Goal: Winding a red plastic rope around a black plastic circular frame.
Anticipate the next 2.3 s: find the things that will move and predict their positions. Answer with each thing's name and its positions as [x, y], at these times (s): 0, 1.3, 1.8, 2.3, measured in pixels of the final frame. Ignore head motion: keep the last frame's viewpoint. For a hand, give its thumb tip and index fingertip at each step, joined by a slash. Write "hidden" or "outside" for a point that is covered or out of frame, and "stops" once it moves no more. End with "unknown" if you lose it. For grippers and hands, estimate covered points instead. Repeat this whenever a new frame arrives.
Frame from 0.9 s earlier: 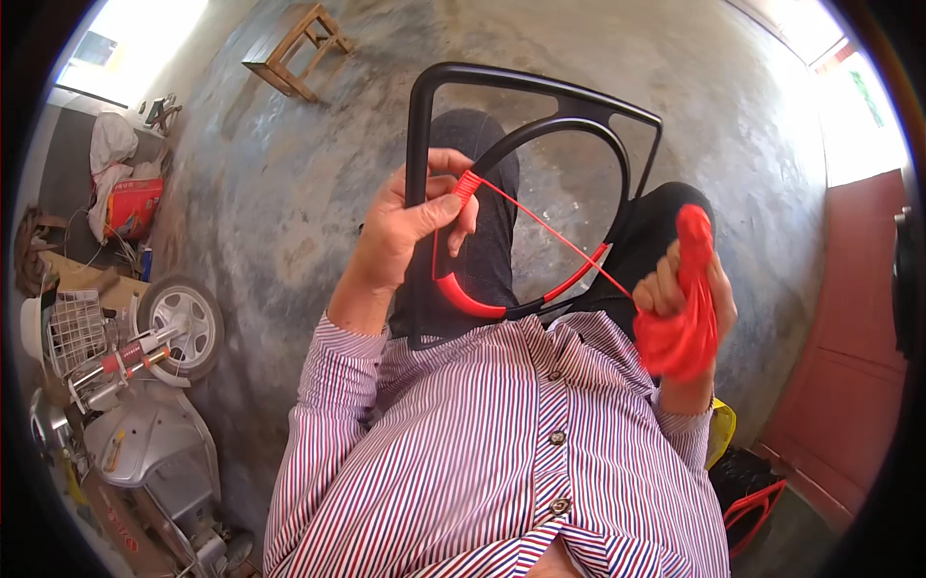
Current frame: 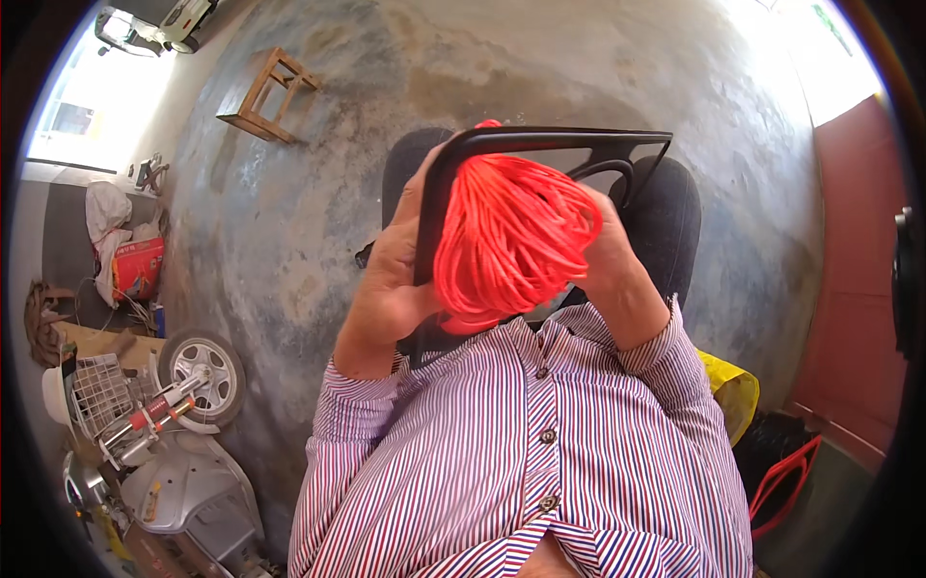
black plastic frame with circular ring: [557, 144] [498, 206] [475, 204] [455, 206]
bundle of red plastic rope: [509, 231] [653, 249] [531, 225] [516, 231]
left hand: [478, 278]/[484, 197] [431, 230]/[435, 191] [460, 243]/[463, 185] [482, 251]/[498, 190]
right hand: [559, 182]/[534, 185] [673, 183]/[636, 203] [518, 224]/[525, 156] [503, 201]/[523, 163]

